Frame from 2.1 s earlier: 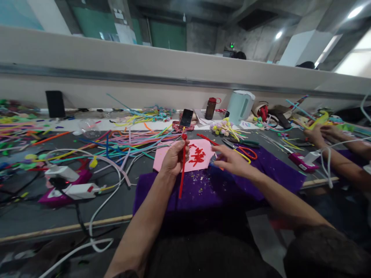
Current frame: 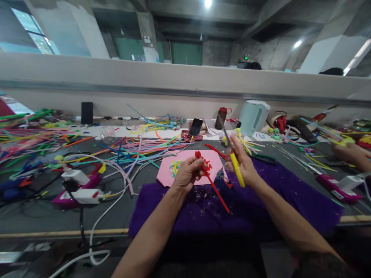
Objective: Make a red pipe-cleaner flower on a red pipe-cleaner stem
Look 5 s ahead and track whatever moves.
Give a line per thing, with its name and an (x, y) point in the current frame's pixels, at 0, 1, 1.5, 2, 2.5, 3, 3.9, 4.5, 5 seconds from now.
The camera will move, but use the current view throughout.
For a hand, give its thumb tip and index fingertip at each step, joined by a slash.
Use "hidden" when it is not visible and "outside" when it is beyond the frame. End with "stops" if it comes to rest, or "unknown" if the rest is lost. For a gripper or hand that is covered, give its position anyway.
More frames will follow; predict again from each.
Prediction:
red pipe-cleaner stem with flower head: (212, 182) (201, 194) (196, 192) stops
scissors with yellow and red handles: (232, 156) (218, 180) (220, 179) stops
left hand: (204, 160)/(203, 163) (204, 165)/(205, 169) stops
right hand: (223, 165)/(227, 141) (214, 188)/(213, 165) (214, 187)/(213, 165) (214, 186)/(213, 165) (214, 186)/(213, 165) stops

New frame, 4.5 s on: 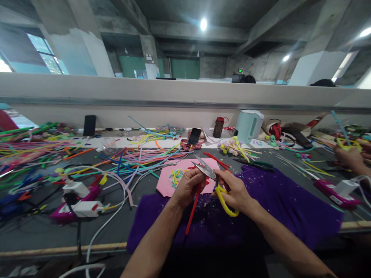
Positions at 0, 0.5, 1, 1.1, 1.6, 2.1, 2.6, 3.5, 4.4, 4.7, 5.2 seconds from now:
red pipe-cleaner stem with flower head: (195, 202) (195, 202) (195, 203) (195, 203) (196, 200) (196, 200) (195, 200) (199, 199) (200, 190) stops

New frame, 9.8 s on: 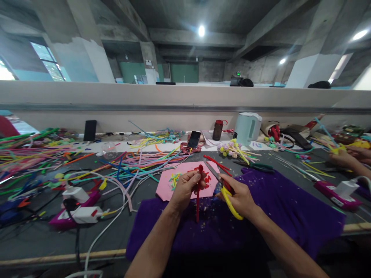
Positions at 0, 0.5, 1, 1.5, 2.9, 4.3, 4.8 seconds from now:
red pipe-cleaner stem with flower head: (198, 194) (198, 200) (199, 201) (198, 201) (201, 199) (200, 202) (200, 202)
scissors with yellow and red handles: (223, 188) (231, 182) (223, 192) stops
left hand: (201, 175)/(205, 177) (198, 176)/(203, 182) (199, 176)/(202, 185) (197, 175)/(200, 183) (201, 175)/(205, 178) (202, 175)/(203, 185) (203, 176)/(204, 185)
right hand: (221, 194)/(220, 176) (226, 188)/(222, 174) (219, 200)/(217, 180) (219, 198)/(218, 179) stops

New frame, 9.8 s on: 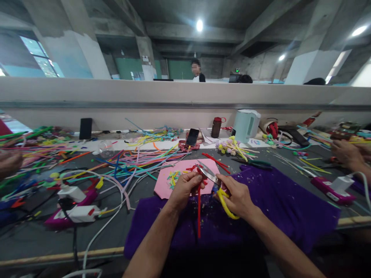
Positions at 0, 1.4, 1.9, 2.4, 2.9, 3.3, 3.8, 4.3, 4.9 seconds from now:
red pipe-cleaner stem with flower head: (199, 201) (200, 203) (201, 202) (206, 196) (201, 194) (202, 199) (198, 200) (200, 201) (200, 202)
scissors with yellow and red handles: (220, 187) (218, 190) (219, 193) (240, 190) (252, 190) (252, 191) (256, 192) stops
left hand: (202, 176)/(204, 183) (204, 177)/(208, 181) (204, 177)/(209, 181) (211, 172)/(215, 176) (207, 173)/(209, 176) (209, 177)/(212, 180) (205, 174)/(210, 179) (207, 175)/(211, 180) (208, 176)/(210, 183)
right hand: (219, 194)/(217, 176) (220, 194)/(221, 177) (223, 195)/(223, 178) (241, 191)/(242, 176) (258, 195)/(252, 183) (253, 190)/(252, 184) (210, 165)/(204, 162) (210, 171)/(204, 170) (208, 173)/(204, 172)

